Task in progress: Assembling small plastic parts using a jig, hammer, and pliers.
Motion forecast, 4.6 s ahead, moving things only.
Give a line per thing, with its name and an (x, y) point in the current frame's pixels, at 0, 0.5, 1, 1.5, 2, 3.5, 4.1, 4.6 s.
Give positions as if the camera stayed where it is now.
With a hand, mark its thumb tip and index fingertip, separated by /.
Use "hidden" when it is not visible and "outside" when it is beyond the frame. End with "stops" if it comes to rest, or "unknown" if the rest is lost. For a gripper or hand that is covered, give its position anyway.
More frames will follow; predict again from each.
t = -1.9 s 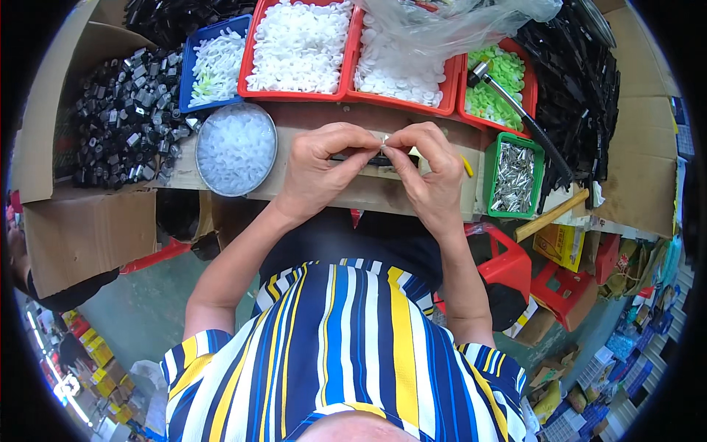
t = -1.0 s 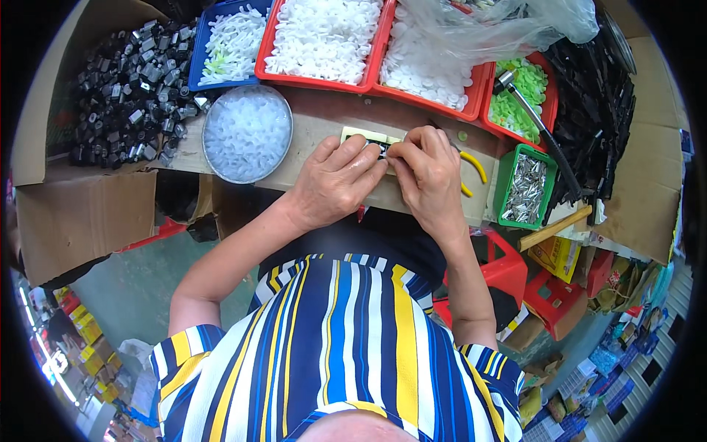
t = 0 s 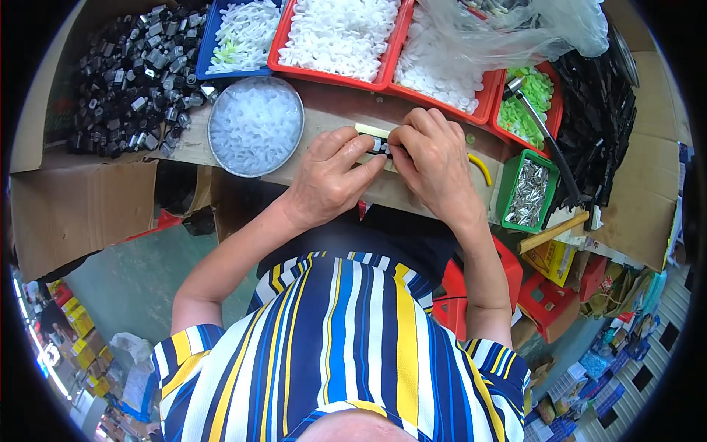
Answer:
small white plastic piece with pin: (382, 147) (400, 152) stops
small white plastic piece: hidden hidden hidden (512, 83) (509, 132) (464, 152) (441, 147) (392, 153)
small metal pin: hidden hidden hidden (529, 184) (523, 159) (474, 157) (445, 155) hidden
left hand: (368, 169)/(380, 158) (373, 168)/(384, 154) (440, 142)/(447, 131) (510, 122)/(503, 113) (512, 133)/(504, 126) (462, 144)/(468, 140) (442, 162)/(447, 136) (380, 174)/(393, 156)
right hand: (398, 150)/(400, 144) (428, 146)/(432, 139) (529, 192)/(531, 189) (531, 188)/(533, 186) (524, 165)/(529, 160) (474, 159)/(479, 150) (449, 163)/(457, 153) (415, 161)/(417, 160)

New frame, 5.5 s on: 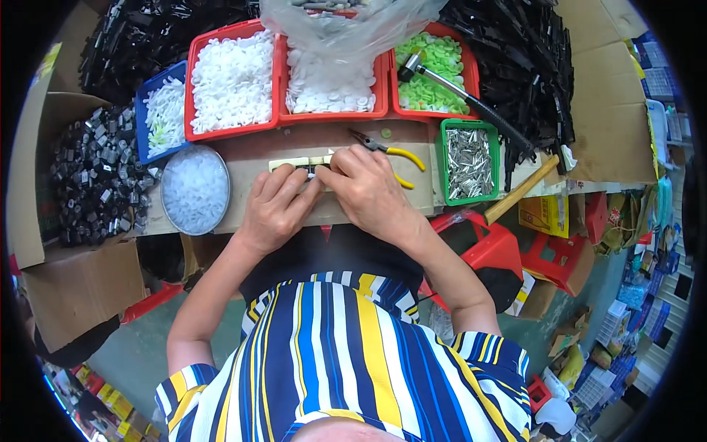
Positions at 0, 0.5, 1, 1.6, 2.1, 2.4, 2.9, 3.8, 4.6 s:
white plastic lever: hidden hidden hidden hidden (159, 123) (186, 160) (220, 158) (280, 156) (310, 164)
gray plastic rod piece: hidden hidden hidden (356, 10) (376, 42) (366, 73) (301, 140) (310, 158) (339, 161)
left hand: (313, 194)/(316, 179) (317, 196)/(319, 182) (213, 160)/(205, 147) (181, 82)/(183, 73) (162, 130)/(162, 116) (183, 163)/(180, 155) (212, 164)/(205, 155) (282, 164)/(275, 149) (316, 171)/(311, 152)
right hand: (336, 188)/(328, 177) (403, 55)/(401, 49) (329, 0)/outside (373, 4)/outside (387, 47)/(381, 32) (374, 81)/(369, 63) (313, 145)/(307, 127) (336, 163)/(329, 151) (369, 178)/(366, 162)

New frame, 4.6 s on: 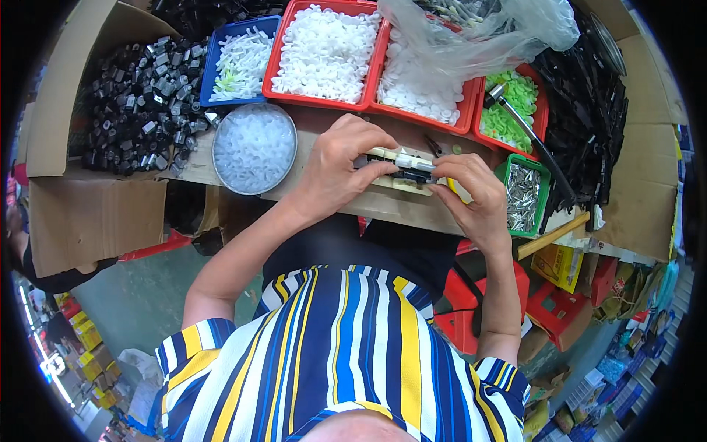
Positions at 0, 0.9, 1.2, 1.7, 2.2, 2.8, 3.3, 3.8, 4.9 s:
black plastic cover shell: hidden hidden hidden hidden hidden hidden (571, 200) (501, 190) (381, 167)
white plastic lever: (384, 158) hidden hidden hidden hidden hidden (396, 167) hidden hidden
left hand: (387, 166)/(389, 147) (395, 175)/(400, 165) (391, 178)/(399, 167) (392, 175)/(398, 166) (392, 177)/(401, 168) (390, 174)/(395, 160) (387, 171)/(393, 156) (452, 205)/(457, 178) (348, 157)/(339, 128)
right hand: (434, 188)/(438, 173) (424, 186)/(429, 174) (423, 186)/(429, 175) (426, 178)/(431, 172) (428, 183)/(434, 176) (565, 200)/(571, 201) (566, 199)/(576, 196) (467, 196)/(474, 174) (396, 182)/(400, 160)

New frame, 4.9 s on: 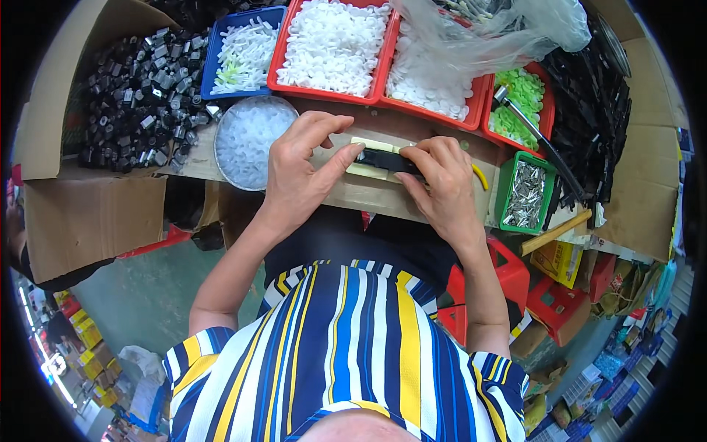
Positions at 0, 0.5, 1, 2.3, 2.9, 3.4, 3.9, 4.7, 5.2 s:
small hammer with black grip: (541, 138) (541, 138) (536, 146) (480, 183) (417, 175) (477, 201) (512, 165) (546, 145) (546, 145)
yellow-handled pliers: (478, 173) (478, 173) (478, 173) (478, 173) (478, 173) (478, 173) (478, 173) (469, 171) (467, 194)
black plastic cover shell: (393, 162) (408, 168) stops
left hand: (357, 151)/(348, 121) (399, 210)/(404, 151) (403, 208)/(405, 149) (398, 212)/(409, 177) (393, 209)/(404, 182) (391, 197)/(400, 168) (391, 191)/(398, 165) (399, 181)/(408, 155) (415, 173)/(409, 162)
right hand: (404, 177)/(409, 155) (515, 128)/(523, 113) (528, 154)/(536, 148) (447, 186)/(463, 147) (417, 184)/(414, 151) (476, 201)/(482, 172) (502, 164)/(509, 144) (461, 185)/(467, 172) (459, 202)/(451, 189)

